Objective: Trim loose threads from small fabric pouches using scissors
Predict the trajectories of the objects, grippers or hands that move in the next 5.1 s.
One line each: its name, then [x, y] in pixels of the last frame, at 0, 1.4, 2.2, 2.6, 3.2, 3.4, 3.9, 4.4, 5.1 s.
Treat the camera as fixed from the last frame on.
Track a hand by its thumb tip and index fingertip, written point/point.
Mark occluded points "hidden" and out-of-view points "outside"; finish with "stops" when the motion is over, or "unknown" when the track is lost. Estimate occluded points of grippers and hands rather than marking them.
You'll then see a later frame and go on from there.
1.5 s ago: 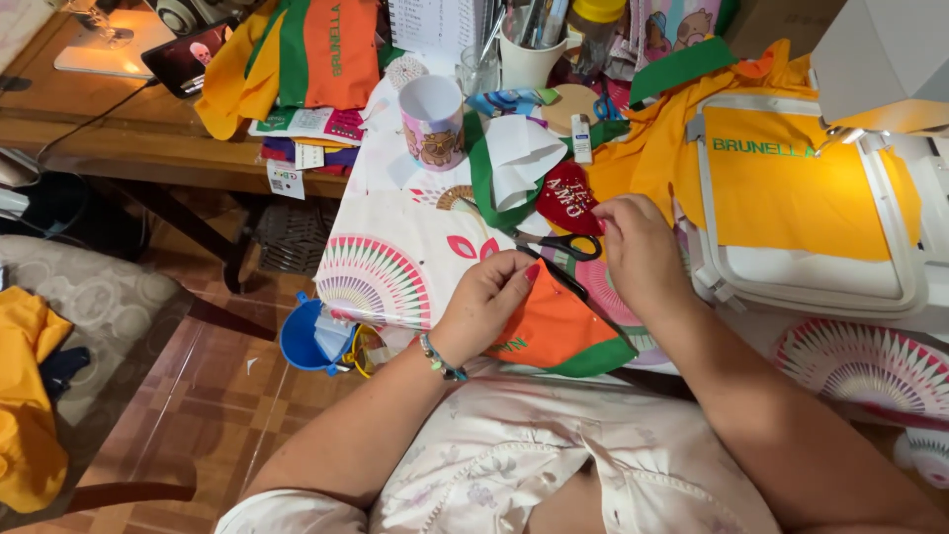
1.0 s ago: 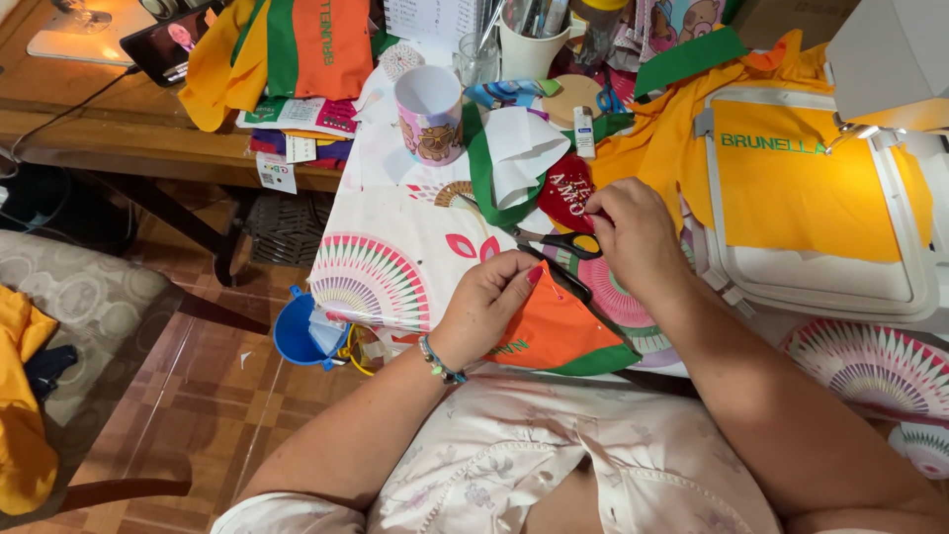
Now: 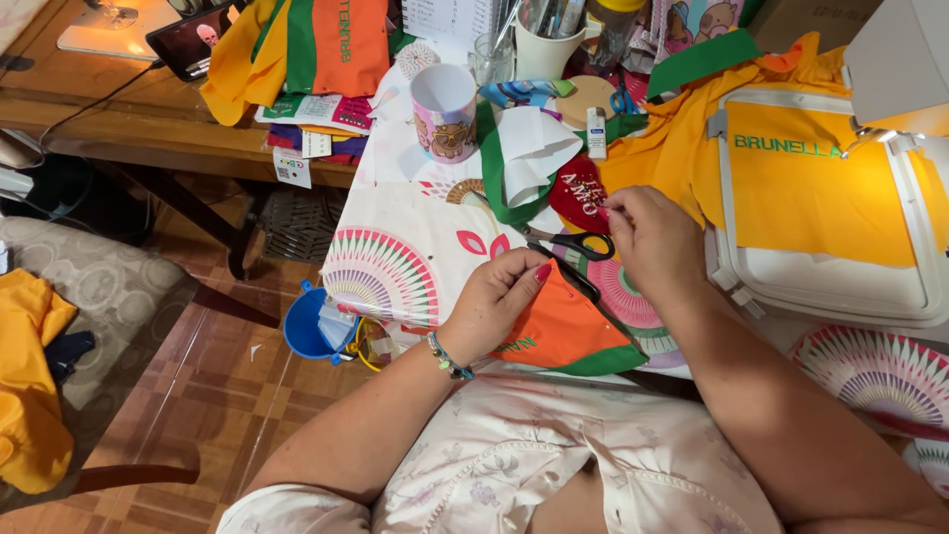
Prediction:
orange and green fabric pouch embroidered NAHEL: [565, 331] [559, 333] [563, 334] [566, 335] [567, 334] [571, 335] [577, 332] [586, 330] [584, 336]
left hand: [542, 267]/[554, 271] [545, 267]/[551, 268] [549, 262]/[556, 256] [550, 263]/[557, 251] [549, 263]/[555, 248] [553, 268]/[564, 253] [566, 276]/[571, 278] [567, 274]/[580, 266] [568, 280]/[582, 273]
right hand: [612, 213]/[610, 203] [565, 262]/[565, 262] [569, 259]/[570, 263] [571, 255]/[573, 260] [567, 251]/[567, 253] [568, 251]/[570, 251] [576, 257]/[585, 251] [585, 249]/[591, 238] [587, 267]/[590, 245]

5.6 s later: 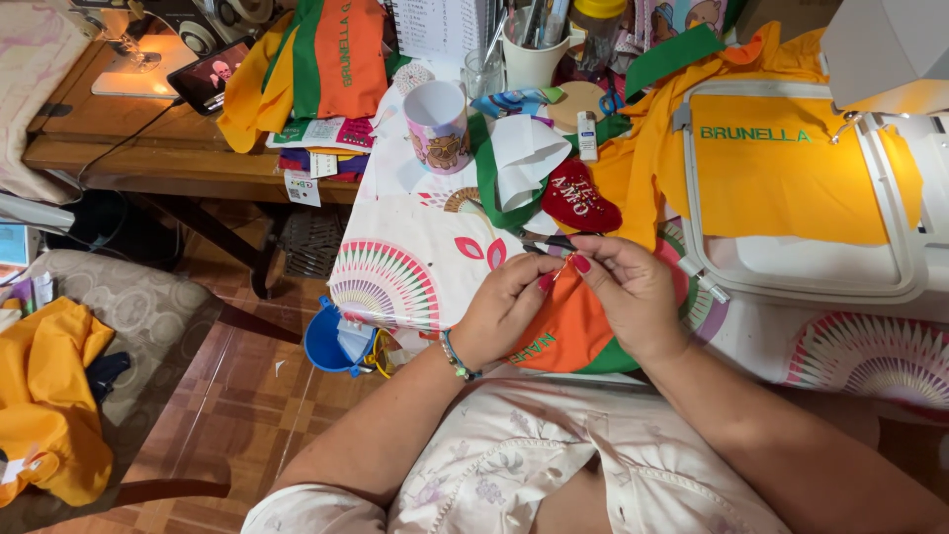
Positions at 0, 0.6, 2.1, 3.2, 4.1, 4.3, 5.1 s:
orange and green fabric pouch embroidered NAHEL: [571, 326] [575, 330] [557, 326] [545, 328] [537, 337] [534, 341] [543, 346]
left hand: [547, 280]/[567, 267] [559, 267]/[562, 272] [530, 289]/[528, 278] [519, 289]/[519, 281] [515, 288]/[521, 284] [510, 288]/[520, 289] [510, 303]/[517, 310]
right hand: [575, 262]/[576, 238] [577, 263]/[581, 241] [576, 261]/[571, 258] [581, 232]/[580, 214] [537, 284]/[538, 283] [532, 289]/[539, 285] [540, 297]/[539, 296]

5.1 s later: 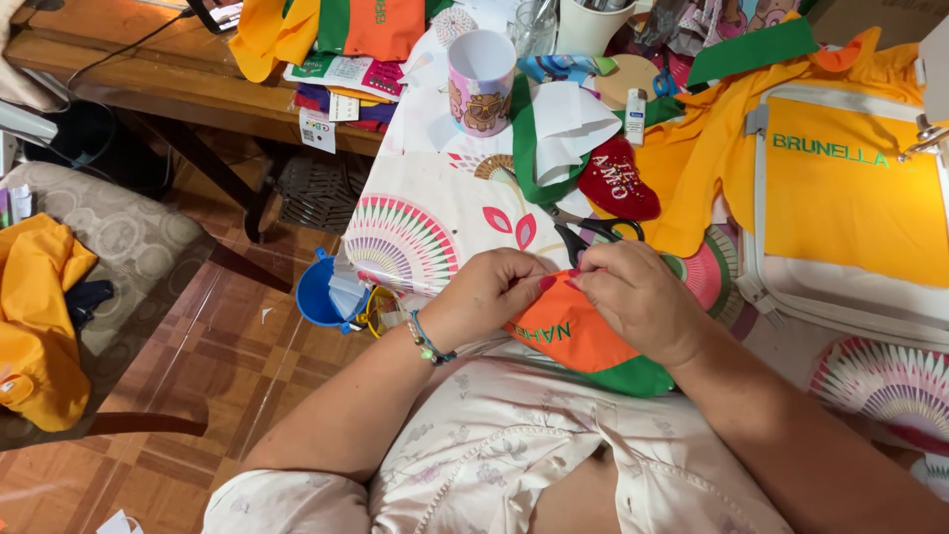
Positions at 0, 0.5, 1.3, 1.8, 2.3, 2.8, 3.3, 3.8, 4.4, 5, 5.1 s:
orange and green fabric pouch embroidered NAHEL: [578, 332] [573, 340] [589, 355] [584, 328] [579, 321] [582, 313] [581, 315] [578, 319] [556, 326] [544, 320] [544, 320]
left hand: [548, 283]/[554, 290] [561, 289]/[575, 287] [566, 314]/[591, 320] [544, 290]/[542, 255] [539, 279]/[542, 260] [532, 268]/[533, 265] [529, 268]/[529, 267] [531, 269]/[531, 267] [537, 273]/[540, 271] stops
right hand: [582, 281]/[581, 279] [595, 296]/[595, 295] [611, 318]/[615, 317] [603, 284]/[603, 274] [597, 280]/[598, 273] [623, 227]/[615, 227] [619, 207]/[623, 188] [626, 198]/[626, 188] [569, 265]/[571, 264] stops

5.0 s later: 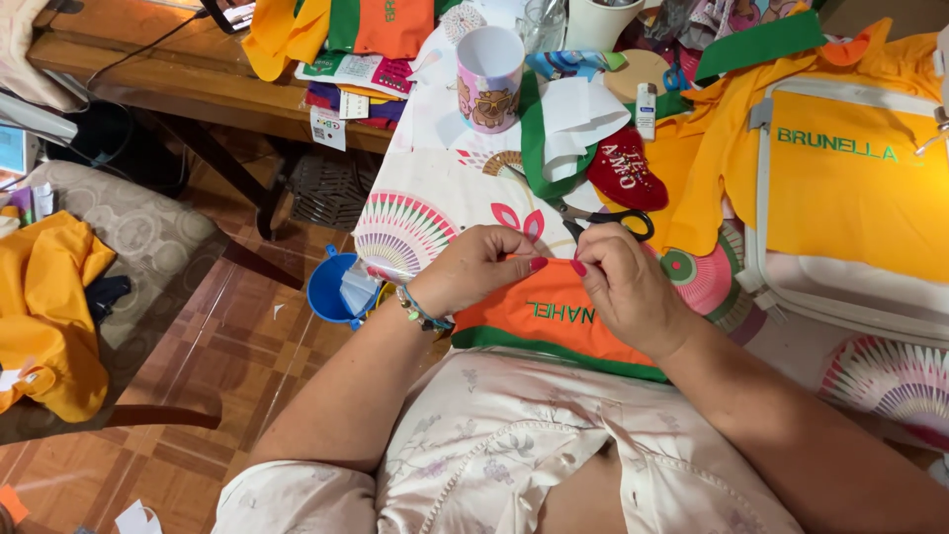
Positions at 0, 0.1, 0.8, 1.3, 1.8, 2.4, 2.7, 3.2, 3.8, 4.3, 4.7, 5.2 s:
orange and green fabric pouch embroidered NAHEL: [552, 314] [552, 315] [552, 322] [565, 328] [569, 335] [590, 327] [582, 314] [576, 307] [586, 303] [584, 303] [576, 308] [561, 309]
left hand: [549, 261]/[554, 266] [548, 260]/[553, 267] [543, 273]/[549, 276] [567, 280]/[586, 282] [555, 295]/[575, 296] [561, 281]/[579, 284] [544, 259]/[563, 246] [537, 252]/[545, 243] [533, 247]/[538, 246] [532, 247]/[536, 245] [532, 249]/[538, 248] [532, 256]/[547, 242]
right hand: [579, 262]/[584, 260] [578, 263]/[583, 260] [572, 279]/[573, 276] [597, 282]/[596, 279] [598, 297]/[600, 293] [595, 283]/[598, 276] [603, 268]/[605, 260] [600, 257]/[604, 252] [649, 193]/[654, 175] [647, 190]/[655, 178] [642, 192]/[642, 193] [566, 246]/[568, 247]

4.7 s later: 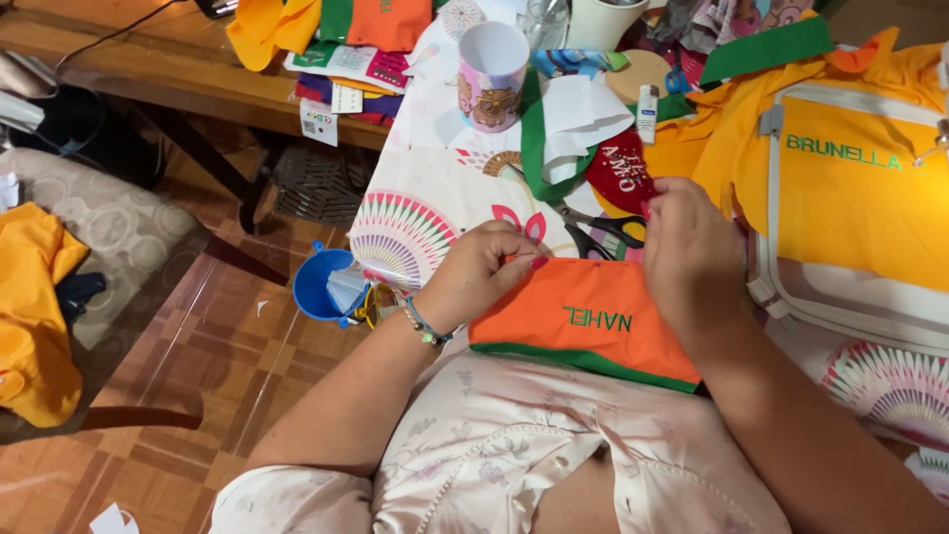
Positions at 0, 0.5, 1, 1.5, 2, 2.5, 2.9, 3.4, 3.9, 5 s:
orange and green fabric pouch embroidered NAHEL: [584, 319] [569, 319] [572, 317] [570, 316] [572, 324] [584, 338] [585, 345] [601, 328] [610, 340] [596, 314]
left hand: [540, 257]/[546, 256] [541, 265]/[556, 250] [532, 261]/[539, 254] [528, 259]/[529, 263] [536, 275]/[546, 275] [557, 288]/[581, 287] [554, 300]/[579, 300] [562, 294]/[577, 294] [573, 307]/[602, 302] [575, 235]/[579, 221]
right hand: [654, 201]/[653, 201] [575, 255]/[577, 256] [577, 257]/[580, 256] [574, 265]/[577, 264] [573, 277]/[571, 279] [594, 292]/[595, 293] [596, 308]/[607, 300] [608, 297]/[612, 298] [624, 298]/[629, 298] [590, 233]/[590, 227]

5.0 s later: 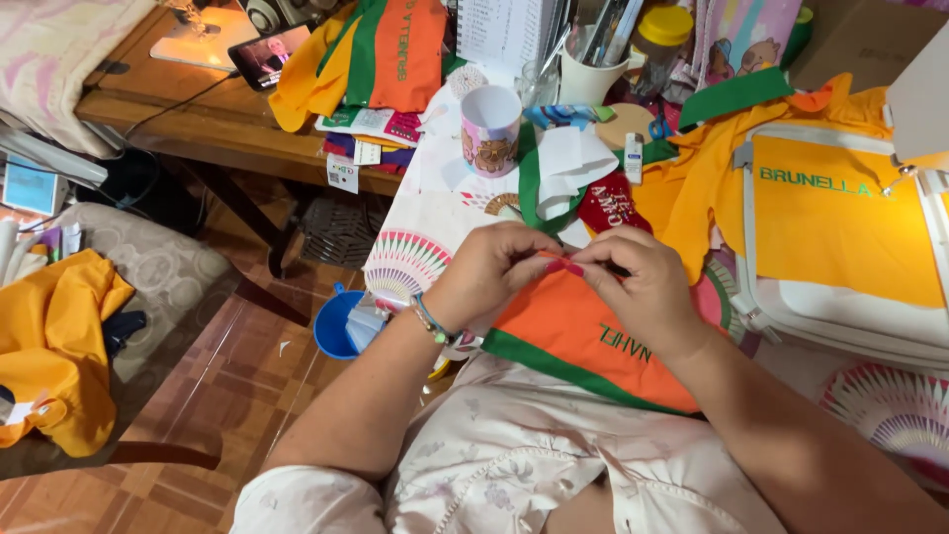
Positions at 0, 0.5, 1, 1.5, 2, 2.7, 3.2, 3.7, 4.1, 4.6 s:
orange and green fabric pouch embroidered NAHEL: [584, 335] [587, 327] [581, 332] [585, 357] [589, 355] [595, 357] [583, 358] [497, 335] [519, 324] [527, 325]
left hand: [561, 263]/[565, 250] [557, 256]/[563, 242] [546, 268]/[555, 267] [555, 293]/[565, 293] [566, 302]/[564, 281] [560, 313]/[575, 284] [548, 290]/[564, 283] [503, 253]/[521, 253] [534, 238]/[546, 237] [544, 250]/[555, 254]
right hand: [576, 262]/[575, 255] [580, 259]/[577, 255] [570, 276]/[571, 271] [568, 304]/[568, 297] [572, 307]/[580, 298] [578, 299]/[587, 294] [569, 291]/[575, 280] [647, 243]/[646, 207] [634, 225]/[633, 204] [625, 219]/[623, 205]

